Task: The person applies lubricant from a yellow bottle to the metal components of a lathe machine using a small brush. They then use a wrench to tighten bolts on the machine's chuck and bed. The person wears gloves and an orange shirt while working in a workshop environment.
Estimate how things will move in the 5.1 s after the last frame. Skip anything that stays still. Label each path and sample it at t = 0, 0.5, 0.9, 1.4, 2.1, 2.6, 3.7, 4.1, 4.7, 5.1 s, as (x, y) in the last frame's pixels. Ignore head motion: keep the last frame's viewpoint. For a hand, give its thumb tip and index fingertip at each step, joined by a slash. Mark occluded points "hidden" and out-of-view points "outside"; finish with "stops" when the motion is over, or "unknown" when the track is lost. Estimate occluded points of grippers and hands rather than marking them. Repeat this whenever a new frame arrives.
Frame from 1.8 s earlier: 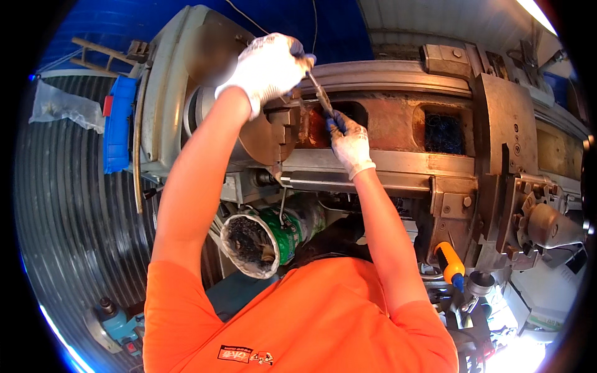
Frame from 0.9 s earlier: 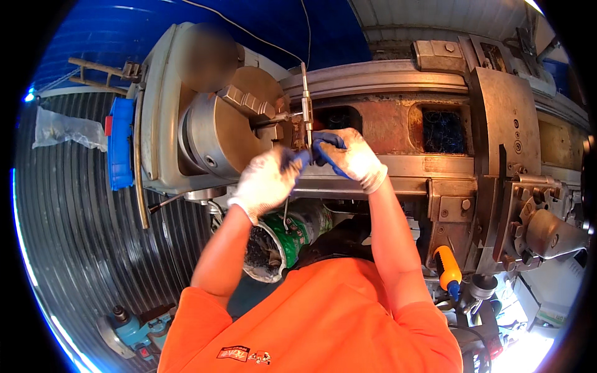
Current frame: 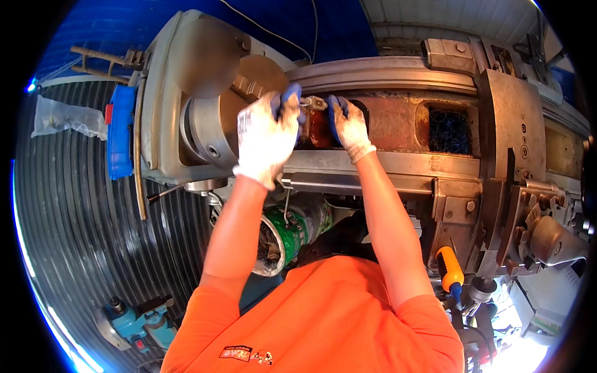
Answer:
left hand: (298, 94)/(293, 103) (317, 50)/(304, 50) (313, 56)/(302, 54) (316, 56)/(297, 51) (323, 162)/(328, 170) (298, 121)/(294, 123) (301, 61)/(282, 63) (310, 52)/(290, 51) (311, 141)/(303, 143) (326, 154)/(336, 162)
right hand: (332, 101)/(332, 101) (316, 151)/(322, 130) (313, 148)/(316, 132) (315, 148)/(323, 125) (338, 90)/(327, 69) (327, 108)/(323, 89) (326, 123)/(327, 112) (320, 139)/(325, 122) (327, 129)/(324, 125) (333, 80)/(313, 59)

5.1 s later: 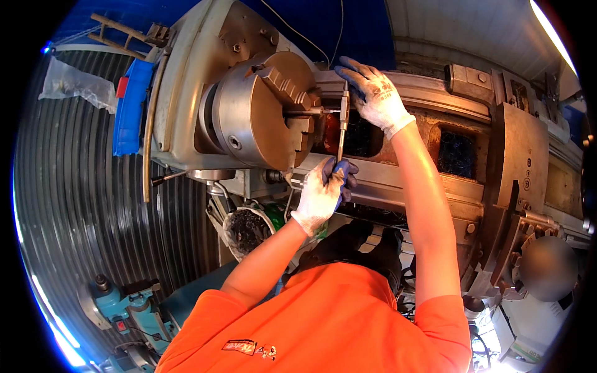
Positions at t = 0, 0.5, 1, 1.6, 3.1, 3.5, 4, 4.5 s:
left hand: (345, 163)/(352, 171) (338, 68)/(323, 73) (356, 67)/(338, 64) (344, 165)/(346, 168) (329, 119)/(315, 114) (345, 63)/(330, 58) (346, 157)/(355, 167) (335, 92)/(318, 99)
right hand: (358, 91)/(343, 67) (346, 146)/(349, 133) (330, 157)/(331, 144) (356, 96)/(345, 73) (350, 117)/(351, 103) (330, 148)/(326, 157) (354, 86)/(342, 65) (347, 134)/(350, 120)

